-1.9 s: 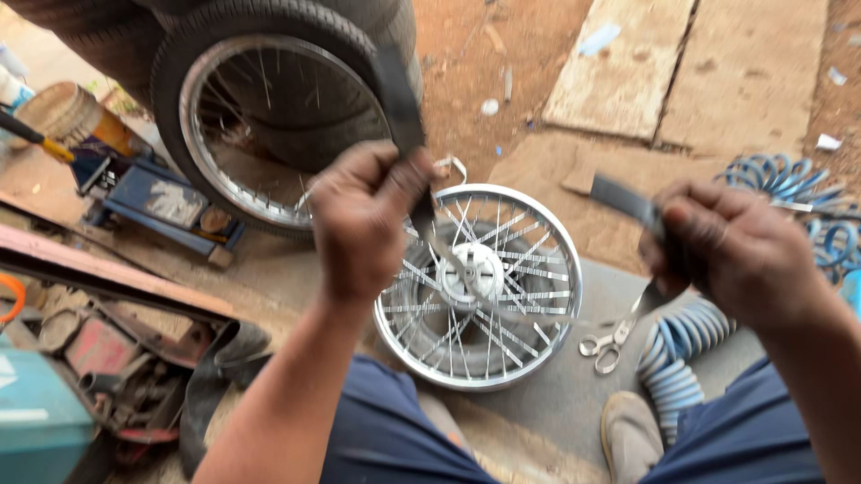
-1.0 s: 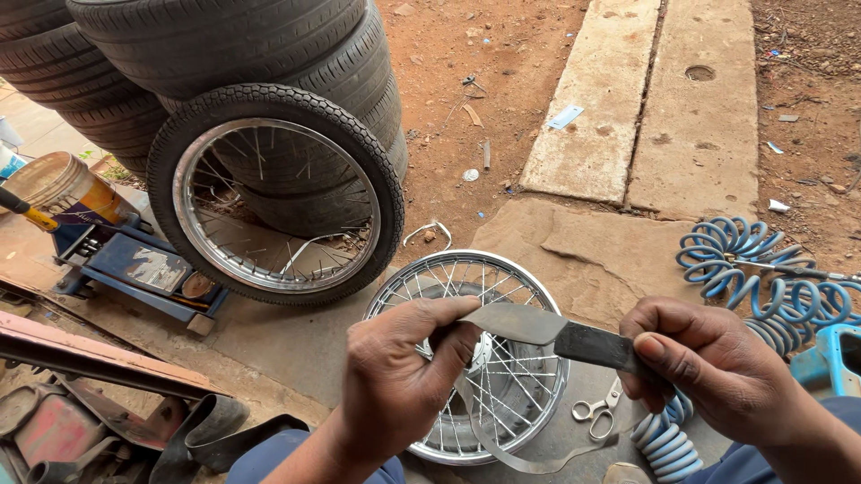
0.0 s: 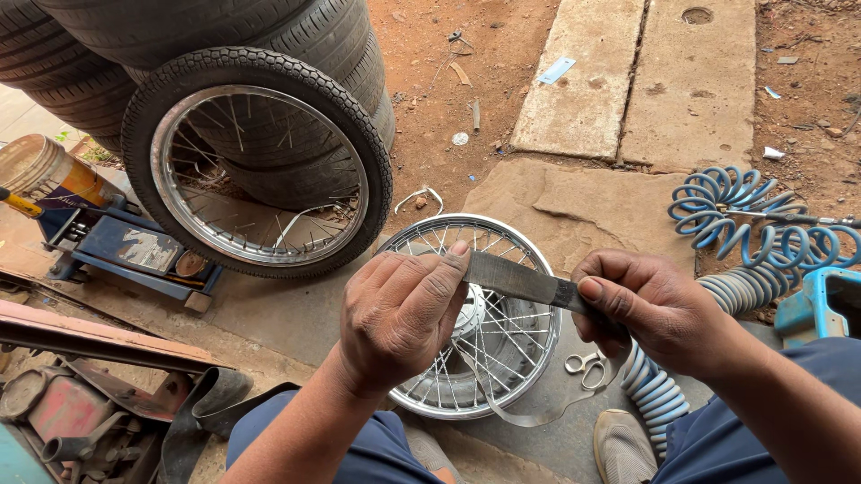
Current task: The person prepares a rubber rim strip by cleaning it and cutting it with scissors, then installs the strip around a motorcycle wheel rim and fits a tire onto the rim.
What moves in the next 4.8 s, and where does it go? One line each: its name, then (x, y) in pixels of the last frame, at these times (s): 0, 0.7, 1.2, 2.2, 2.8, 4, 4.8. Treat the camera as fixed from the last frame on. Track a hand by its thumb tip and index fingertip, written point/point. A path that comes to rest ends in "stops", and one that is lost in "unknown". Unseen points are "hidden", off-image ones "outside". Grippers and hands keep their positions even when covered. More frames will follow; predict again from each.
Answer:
black rubber rim strip: (522, 282) (523, 282) (523, 308) (528, 313) (528, 314) (521, 321) (506, 353)
left hand: (467, 273)/(465, 246) (471, 272)/(470, 252) (461, 291)/(462, 268) (466, 300)/(472, 273) (486, 318)/(488, 285) (490, 317)/(498, 288) (495, 302)/(503, 277)
right hand: (595, 282)/(579, 305) (595, 282)/(580, 307) (610, 322)/(595, 330) (594, 348)/(586, 326) (575, 318)/(562, 324) (542, 330)/(529, 340) (515, 304)/(522, 318)

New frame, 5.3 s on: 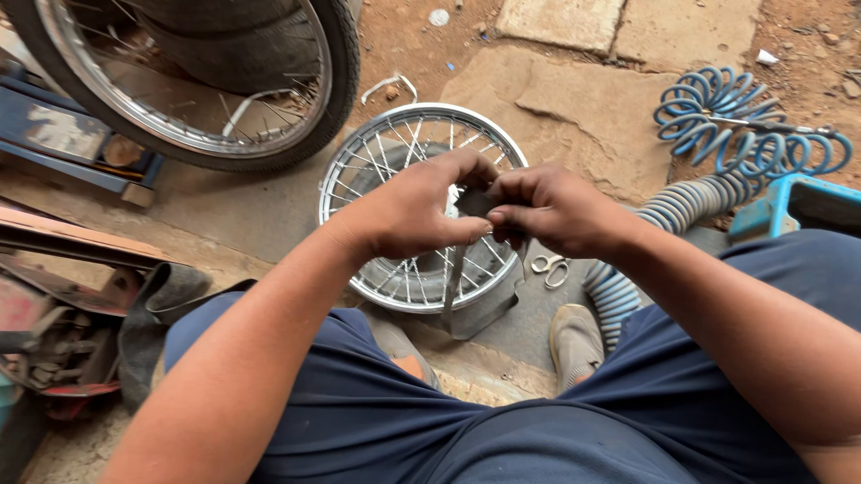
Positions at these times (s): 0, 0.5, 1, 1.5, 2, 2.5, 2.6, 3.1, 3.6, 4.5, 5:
black rubber rim strip: (457, 276) (433, 363) (377, 290) (223, 347) (297, 348) (290, 384) (307, 359) (322, 343) (325, 344) (326, 329) (314, 320)
brown wooden stick tool: hidden hidden hidden (394, 471) (397, 476) (399, 481) (379, 403) (284, 339) (294, 344) (243, 431) (266, 430)
left hand: (488, 227)/(498, 179) (465, 220)/(465, 237) (308, 242)/(320, 243) (212, 293)/(219, 311) (326, 405)/(328, 399) (238, 424)/(228, 407) (285, 424)/(283, 402) (350, 387)/(349, 393) (360, 400)/(364, 411) (352, 393)/(355, 405) (357, 385)/(357, 403)
right hand: (491, 217)/(483, 217) (554, 142)/(558, 135) (517, 202)/(520, 206) (358, 350)/(367, 343) outside outside/(397, 445) (412, 390)/(394, 378) (273, 341)/(274, 314) (286, 324)/(284, 305) (256, 425)/(261, 401) (255, 437)/(256, 419)

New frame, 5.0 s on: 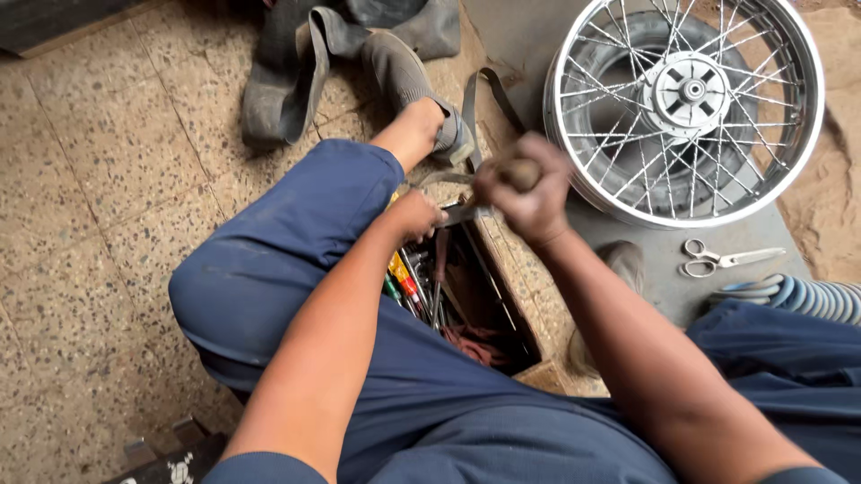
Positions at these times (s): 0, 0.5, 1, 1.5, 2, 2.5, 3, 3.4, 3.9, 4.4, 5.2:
black rubber rim strip: (470, 134) (476, 120) (472, 124) (474, 128) (475, 130) (478, 111) (480, 121) (481, 131) (476, 132) (474, 117) (478, 122)
brown wooden stick tool: (500, 181) (555, 155) (477, 183) (518, 146) (511, 146) (495, 163) (533, 158) (514, 164) (525, 143) (523, 146) (494, 177)
left hand: (449, 217)/(433, 228) (451, 212)/(438, 222) (455, 207)/(443, 216) (461, 208)/(451, 215) (459, 211)/(451, 218) (464, 205)/(455, 212) (462, 204)/(456, 212) (462, 205)/(457, 212) (461, 204)/(453, 212) (462, 207)/(454, 217) (452, 214)/(442, 222)
right hand: (466, 176)/(482, 163) (564, 157)/(572, 141) (472, 173)/(479, 167) (536, 114)/(552, 80) (531, 91)/(542, 85) (497, 136)/(490, 121) (545, 148)/(534, 128) (526, 148)/(513, 138) (523, 114)/(507, 91) (543, 148)/(527, 130) (492, 147)/(477, 132)

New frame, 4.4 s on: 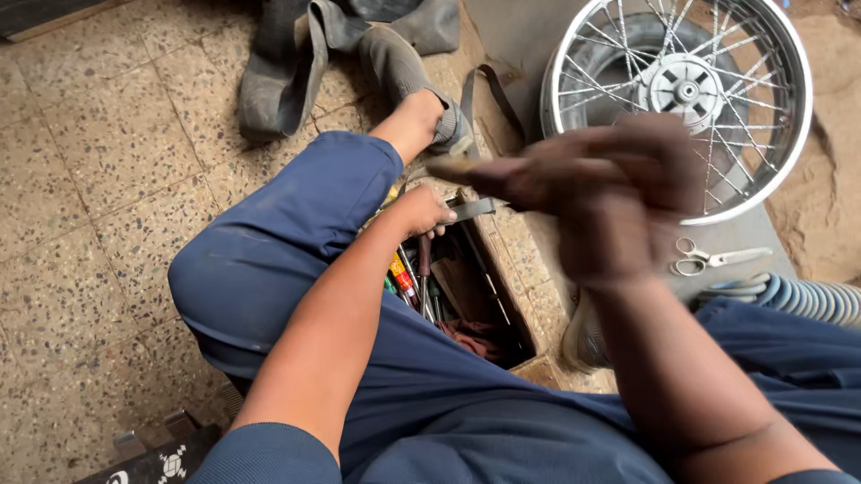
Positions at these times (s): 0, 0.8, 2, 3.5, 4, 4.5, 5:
black rubber rim strip: (468, 134) (472, 139) (472, 159) (478, 149) (476, 138) (465, 148) (470, 144)
brown wooden stick tool: (538, 177) (508, 204) (542, 180) (558, 175) (564, 187) (475, 228) (536, 175)
left hand: (453, 221)/(446, 230) (443, 227)/(433, 235) (451, 222)/(451, 216) (442, 218)/(430, 224) (448, 223)/(438, 226) stops
right hand: (554, 178)/(541, 161) (502, 173)/(489, 158) (547, 144)/(534, 124) (590, 142)/(580, 138) (579, 176)/(558, 167) (496, 174)/(477, 190) (587, 146)/(575, 114)

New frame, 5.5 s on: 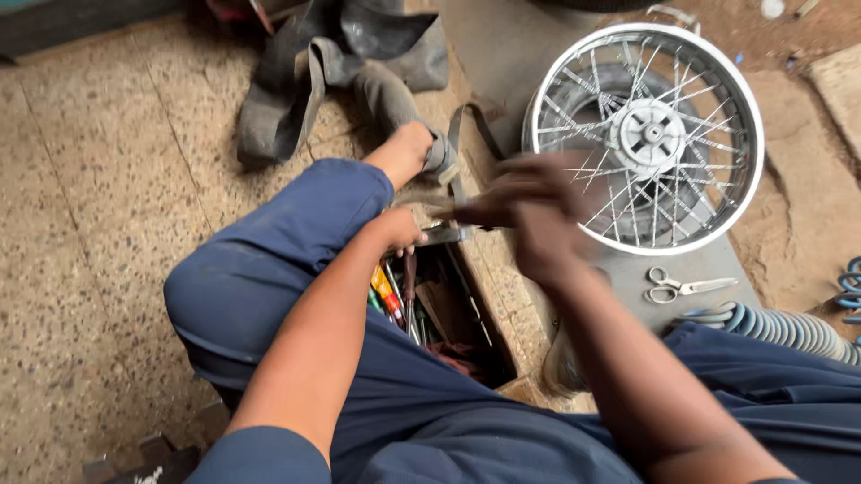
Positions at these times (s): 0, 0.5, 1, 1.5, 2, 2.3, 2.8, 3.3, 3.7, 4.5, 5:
black rubber rim strip: (455, 168) (462, 168) (544, 185) (742, 156) (764, 172) (775, 164) (771, 117) (776, 147) (785, 170) (821, 214) (826, 223)
brown wooden stick tool: (504, 208) (437, 318) (437, 318) (437, 318) (437, 318) (437, 318) hidden hidden hidden hidden hidden
left hand: (424, 240)/(411, 246) (458, 196)/(457, 205) (493, 209)/(502, 211) (526, 163)/(520, 167) (587, 92)/(590, 84) outside outside outside (728, 58)/(731, 46) outside/(856, 178) outside
right hand: (545, 187)/(529, 165) (465, 239)/(459, 219) (586, 188)/(570, 174) (833, 248)/(823, 222) (825, 285)/(845, 242) (828, 305)/outside (757, 220)/(731, 203) (701, 200)/(699, 191) (783, 215)/(758, 202) outside outside

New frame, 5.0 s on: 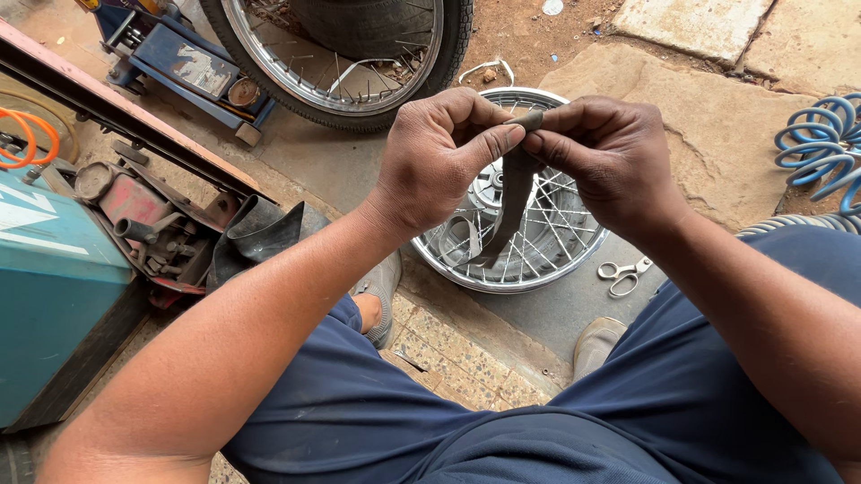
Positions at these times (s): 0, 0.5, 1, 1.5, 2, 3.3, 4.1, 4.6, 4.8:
black rubber rim strip: (517, 188) (523, 184) (505, 189) (429, 147) (441, 159) (486, 165) (502, 171) stops
metal scissors: (628, 274) (628, 274) (628, 274) (628, 274) (615, 199) (515, 110) (530, 108) stops
left hand: (515, 135)/(513, 131) (514, 117)/(517, 112) (509, 110)/(504, 116) (393, 68)/(405, 85) (440, 98)/(442, 100) (490, 73)/(493, 80) (499, 90)/(504, 100) stops
right hand: (535, 143)/(525, 129) (522, 132)/(522, 116) (537, 143)/(520, 115) (611, 261)/(622, 268) (616, 263)/(616, 267) (507, 224)/(531, 164) (535, 200)/(563, 178) (542, 191)/(567, 188) (539, 184)/(574, 188)

